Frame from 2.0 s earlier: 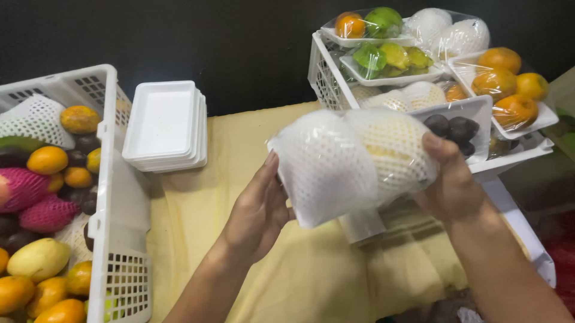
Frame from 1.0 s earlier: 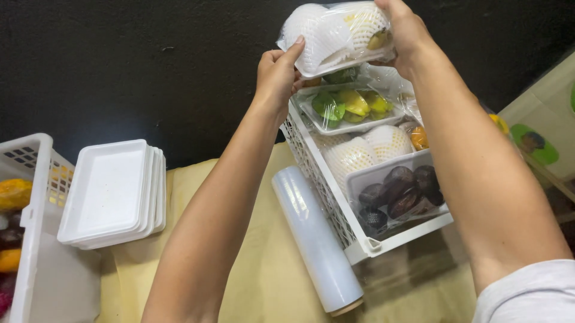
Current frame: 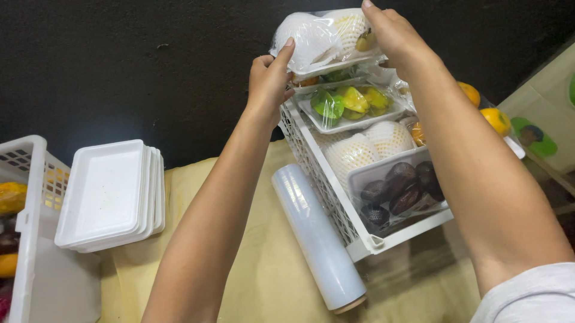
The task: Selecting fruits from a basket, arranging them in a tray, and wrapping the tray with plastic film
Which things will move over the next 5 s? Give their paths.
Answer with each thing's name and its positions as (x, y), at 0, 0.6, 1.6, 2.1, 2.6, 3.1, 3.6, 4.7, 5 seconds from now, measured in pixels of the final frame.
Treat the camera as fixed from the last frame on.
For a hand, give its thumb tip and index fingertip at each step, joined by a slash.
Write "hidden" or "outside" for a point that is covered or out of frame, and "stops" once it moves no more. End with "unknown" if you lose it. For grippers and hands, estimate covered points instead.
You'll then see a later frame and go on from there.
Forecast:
white foam tray: (101, 192) (101, 192) (101, 192) (98, 191) (94, 186) (145, 211) (215, 287) (227, 300) (227, 300)
left hand: (290, 41)/(282, 60) (192, 123)/(192, 117) (80, 261)/(65, 257) (84, 256)/(58, 251) (91, 255)/(53, 250) (85, 296)/(58, 270) outside/(136, 317) outside outside
right hand: (366, 2)/(364, 24) (370, 29)/(396, 4) (129, 156)/(130, 141) (131, 154)/(135, 143) (127, 143)/(129, 134) (199, 196)/(205, 187) (264, 316)/(270, 303) outside/(265, 309) outside

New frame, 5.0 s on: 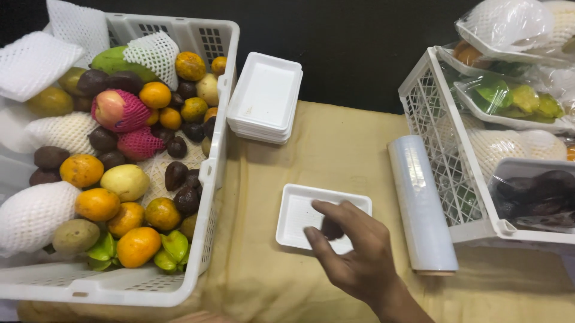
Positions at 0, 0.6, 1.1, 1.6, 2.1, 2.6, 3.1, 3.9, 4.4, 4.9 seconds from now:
green mango: (123, 63) (123, 63) (132, 63) (134, 69) (137, 73) (87, 45) (252, 165) (317, 222) stops
white foam net sleeve: (154, 57) (154, 57) (157, 53) (150, 52) (150, 59) (136, 43) (151, 66) stops
left hand: (282, 319)/(283, 258) (85, 90)/(79, 67) (122, 64)/(122, 46) (113, 78)/(124, 51) (110, 82)/(124, 56) (54, 65)/(53, 9) (231, 203)/(220, 133) (303, 247)/(311, 228) (312, 249)/(309, 226) (313, 253)/(302, 221)
right hand: (312, 225)/(315, 203) (155, 90)/(154, 70) (169, 76)/(136, 43) (169, 86)/(120, 40) (167, 100)/(156, 60) (122, 76)/(112, 19) (283, 182)/(278, 130) (344, 236)/(335, 198) (341, 232)/(328, 194) (343, 234)/(331, 195)

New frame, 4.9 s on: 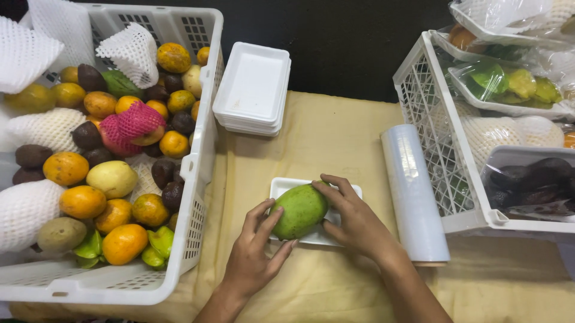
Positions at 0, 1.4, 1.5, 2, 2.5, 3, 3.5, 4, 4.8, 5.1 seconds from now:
green mango: (298, 212) (291, 203) stops
dark brown snake fruit: (164, 172) (164, 172) hidden hidden hidden hidden hidden (128, 151) (337, 202) (341, 201)
left hand: (294, 241)/(281, 209) (141, 262)/(144, 224) (143, 223)/(138, 203) (160, 224)/(157, 216) (155, 205)/(165, 202) (159, 216)/(161, 208) (154, 213)/(162, 204) (114, 163)/(108, 141) (333, 217)/(329, 202) (332, 212)/(337, 201)
right hand: (326, 222)/(313, 183) (163, 222)/(147, 197) (146, 205)/(153, 197) (171, 191)/(167, 184) (162, 198)/(155, 182) (178, 183)/(167, 177) (170, 182)/(163, 183) (117, 151)/(103, 135) (348, 209)/(344, 186) (350, 200)/(346, 186)

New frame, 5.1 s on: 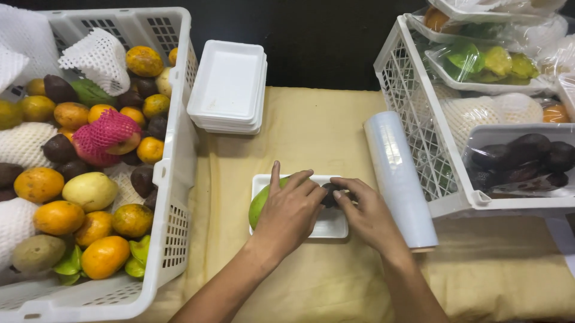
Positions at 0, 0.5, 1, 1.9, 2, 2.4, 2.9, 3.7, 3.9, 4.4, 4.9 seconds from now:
dark brown snake fruit: (143, 181) (143, 181) (143, 181) (119, 174) (114, 168) (94, 163) (187, 199) (320, 212) stops
left hand: (318, 207)/(322, 196) (318, 228)/(322, 208) (122, 212)/(129, 185) (133, 191)/(127, 167) (123, 172)/(119, 159) (69, 163)/(63, 151) (159, 240)/(143, 194) (308, 217)/(312, 214) (306, 217)/(313, 215) (303, 218)/(312, 207) (304, 214)/(314, 206)
right hand: (335, 193)/(331, 180) (336, 190)/(330, 176) (199, 198)/(193, 173) (136, 189)/(138, 182) (134, 181)/(133, 176) (95, 175)/(66, 145) (197, 214)/(177, 181) (330, 220)/(331, 209) (329, 218)/(329, 209) (330, 202)/(333, 186) (325, 198)/(318, 187)

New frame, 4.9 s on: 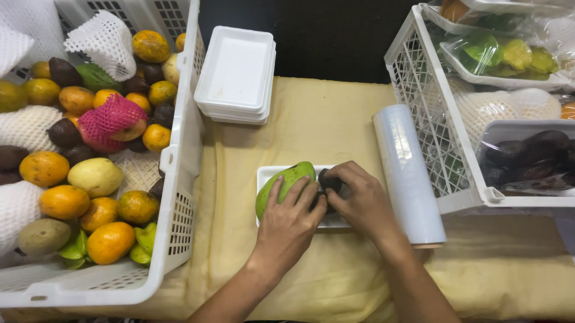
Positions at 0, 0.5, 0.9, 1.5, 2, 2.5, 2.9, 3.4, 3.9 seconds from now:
dark brown snake fruit: (158, 188) (158, 188) (158, 188) hidden hidden hidden hidden (110, 158) (109, 214)
left hand: (310, 206)/(320, 198) (315, 203)/(322, 194) (291, 302)/(299, 295) (133, 209)/(143, 195) (154, 211)/(154, 200) (163, 200)/(164, 175) (172, 205)/(167, 188) (110, 169)/(104, 156) (107, 246)/(88, 189)
right hand: (331, 191)/(325, 180) (340, 188)/(328, 174) (312, 196)/(305, 175) (129, 194)/(125, 194) (168, 194)/(162, 176) (180, 183)/(164, 169) (179, 184)/(160, 172) (128, 159)/(126, 162) (117, 235)/(95, 189)

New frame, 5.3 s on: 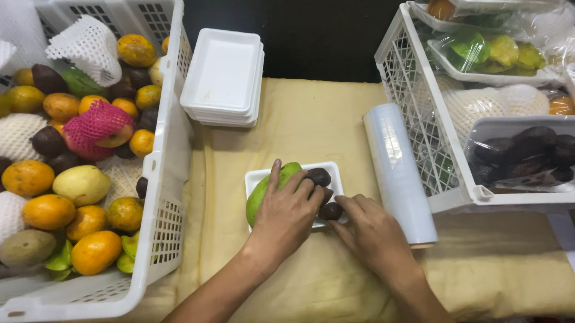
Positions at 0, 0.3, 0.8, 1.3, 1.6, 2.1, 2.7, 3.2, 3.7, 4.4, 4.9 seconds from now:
green mango: (272, 193) (273, 188) (284, 191) (282, 197) stops
roll of plastic film: (400, 175) (400, 175) (398, 177) (392, 179) (388, 179) (384, 181) (402, 197) (363, 211) (346, 211) stops
left hand: (306, 200)/(314, 198) (311, 204)/(313, 189) (291, 220)/(288, 178) (323, 226)/(309, 188) (397, 249)/(373, 211) (389, 215)/(383, 201) (375, 268)/(395, 228) (314, 169)/(313, 142) (297, 146)/(304, 145) (281, 150)/(283, 156) (296, 152)/(301, 156)
right hand: (330, 222)/(336, 203) (340, 224)/(346, 199) (425, 219)/(435, 217) (407, 232)/(421, 217) (406, 236)/(417, 221) (403, 248)/(420, 213) (458, 172)/(372, 174) (403, 199)/(336, 189) (369, 203)/(346, 169) (363, 206)/(346, 175) (358, 203)/(347, 169)

